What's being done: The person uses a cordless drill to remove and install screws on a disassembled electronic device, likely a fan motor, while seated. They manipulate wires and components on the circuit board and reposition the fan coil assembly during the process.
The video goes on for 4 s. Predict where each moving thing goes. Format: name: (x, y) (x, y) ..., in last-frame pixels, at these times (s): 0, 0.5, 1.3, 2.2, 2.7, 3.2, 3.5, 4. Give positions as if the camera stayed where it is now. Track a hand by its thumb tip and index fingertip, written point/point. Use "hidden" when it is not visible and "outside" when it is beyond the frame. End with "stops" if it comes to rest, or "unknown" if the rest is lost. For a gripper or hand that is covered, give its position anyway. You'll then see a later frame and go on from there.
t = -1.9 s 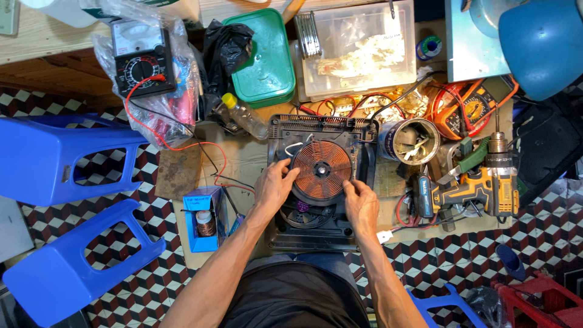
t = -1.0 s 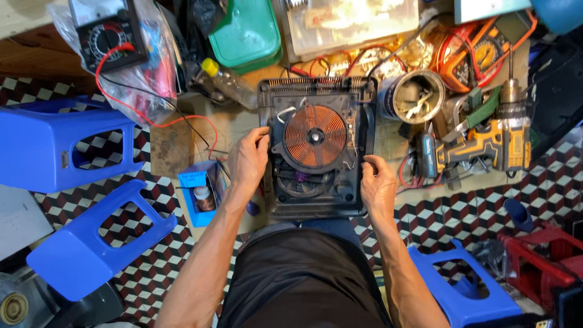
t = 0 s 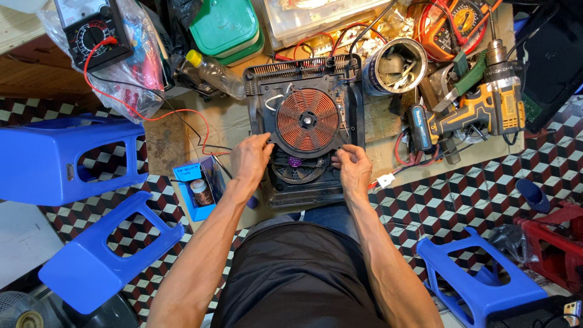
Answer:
left hand: (272, 145)/(269, 133) (273, 148)/(267, 133) (244, 145)/(243, 137) (244, 156)/(245, 153) (289, 177)/(288, 167) (273, 165)/(272, 165) (270, 144)/(256, 137) (289, 159)/(273, 159)
right hand: (340, 150)/(342, 146) (345, 147)/(345, 144) (377, 162)/(378, 154) (376, 185)/(377, 178) (381, 171)/(379, 166) (366, 153)/(365, 147) (351, 140)/(351, 135) (349, 136)/(368, 131)

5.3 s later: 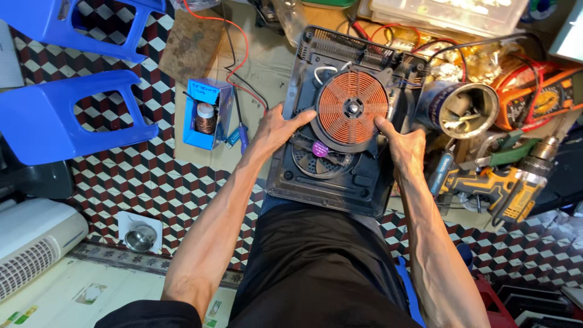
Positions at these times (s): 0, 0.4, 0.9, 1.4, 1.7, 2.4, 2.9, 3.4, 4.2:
black induction cooker base: (346, 123) (346, 126) (352, 132) (359, 126) (362, 129) (362, 129) (353, 127) stops
round copper coil assembly: (353, 108) (353, 113) (354, 120) stops
left hand: (312, 116)/(295, 108) (312, 114)/(287, 106) (316, 123)/(304, 112) (300, 120)/(295, 108) (301, 106)/(297, 97) (294, 93)/(289, 83) (303, 105)/(306, 103) (330, 134)/(330, 126) (345, 139)/(352, 129)
right hand: (378, 119)/(402, 132) (378, 120)/(412, 124) (385, 129)/(412, 131) (395, 125)/(417, 121) (407, 143)/(436, 138) (413, 158)/(438, 152) (406, 138)/(407, 131) (351, 130)/(343, 124) (376, 140)/(378, 133)

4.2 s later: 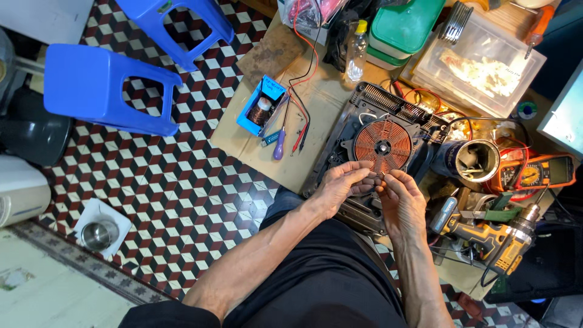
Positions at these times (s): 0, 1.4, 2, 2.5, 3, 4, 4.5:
yellow cordless drill: (496, 239) (496, 239) (496, 239) (496, 239) (496, 239) (475, 253) (491, 279)
left hand: (363, 171)/(369, 166) (314, 170)/(316, 158) (324, 151)/(331, 152) (320, 143)/(332, 148) (338, 153)/(343, 157) (315, 135)/(318, 137) (323, 143)/(325, 145)
right hand: (391, 177)/(393, 172) (362, 194)/(363, 190) (357, 185)/(358, 183) (354, 174)/(353, 172) (360, 173)/(358, 169) (458, 232)/(463, 242) (474, 262)/(474, 266)

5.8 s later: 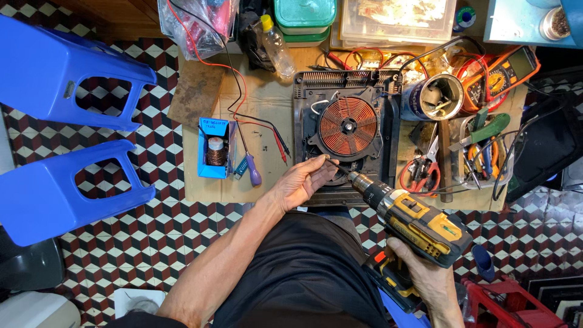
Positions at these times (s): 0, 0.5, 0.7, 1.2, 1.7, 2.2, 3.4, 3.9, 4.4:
yellow cordless drill: (419, 225) (374, 243) (379, 235) (418, 153) (421, 135) (423, 123) (420, 89) (419, 84) (409, 106)
left hand: (319, 157)/(328, 158) (325, 161)/(332, 164) (336, 161)/(343, 163) (360, 115)/(365, 114) (347, 117)/(344, 110) (349, 112)/(349, 116) (337, 118)/(334, 120) (308, 150)/(310, 155) (313, 149)/(314, 151)
right hand: (393, 242)/(397, 228) (356, 261)/(369, 229) (357, 251)/(373, 224) (380, 181)/(387, 171) (383, 170)/(390, 160) (388, 163)/(398, 154) (399, 128)/(403, 119) (400, 121)/(405, 123) (405, 121)/(404, 96)

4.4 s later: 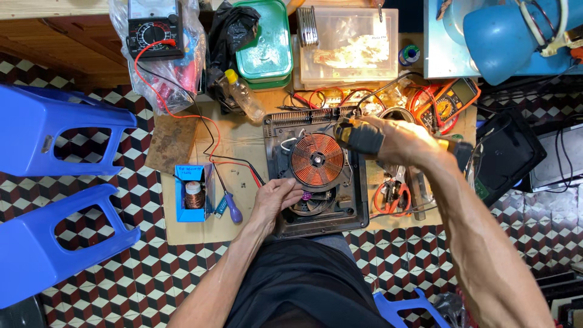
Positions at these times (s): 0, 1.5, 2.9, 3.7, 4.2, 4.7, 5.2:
yellow cordless drill: (369, 138) (366, 252) (382, 214) (383, 221) (353, 234) (344, 236) (340, 227)
left hand: (291, 180)/(292, 181) (333, 188)/(339, 190) (283, 179)/(282, 180) (262, 187)/(262, 186) (247, 191)/(233, 180) (226, 201)/(193, 186) (218, 210)/(178, 192)
right hand: (371, 148)/(369, 125) (350, 267)/(366, 244) (372, 231)/(382, 216) (381, 237)/(385, 215) (345, 253)/(349, 243) (335, 256)/(339, 245) (333, 249)/(337, 232)

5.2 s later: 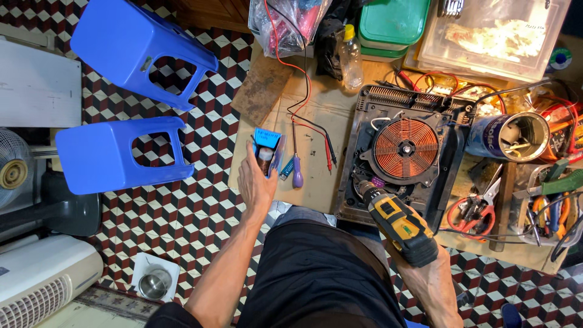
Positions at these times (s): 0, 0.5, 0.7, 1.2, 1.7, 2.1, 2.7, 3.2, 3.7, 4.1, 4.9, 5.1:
yellow cordless drill: (401, 227) (418, 231) (421, 238) (419, 244) (414, 246) (416, 244) (433, 257) (447, 258) (459, 255) (440, 270) (430, 254) (422, 247)
blue box with wire spool: (265, 153) (261, 168) stops
purple-handled screwdriver: (297, 171) (297, 165) (284, 166) (281, 169) stops
red and black multimeter test probes: (329, 151) (329, 151) (329, 151) (329, 151) (329, 151) (329, 151) (328, 141) (311, 154) stops
left hand: (275, 170)/(246, 141) (316, 182)/(313, 171) (305, 179)/(298, 163) (322, 157)/(312, 147) (313, 144)/(305, 144) (315, 140)/(307, 133) (338, 148)/(326, 146) (360, 153)/(360, 144) (365, 137)/(360, 129) (361, 125)/(364, 122) (320, 134)/(322, 132) (318, 135)/(320, 130)
right hand: (387, 246)/(394, 231) (403, 252)/(407, 243) (403, 258)/(409, 245) (401, 267)/(400, 255) (405, 270)/(401, 253) (402, 265)/(408, 252) (428, 280)/(428, 261) (430, 277)/(438, 253) (434, 271)/(445, 244) (425, 275)/(438, 252) (413, 269)/(417, 253) (403, 260)/(408, 249)

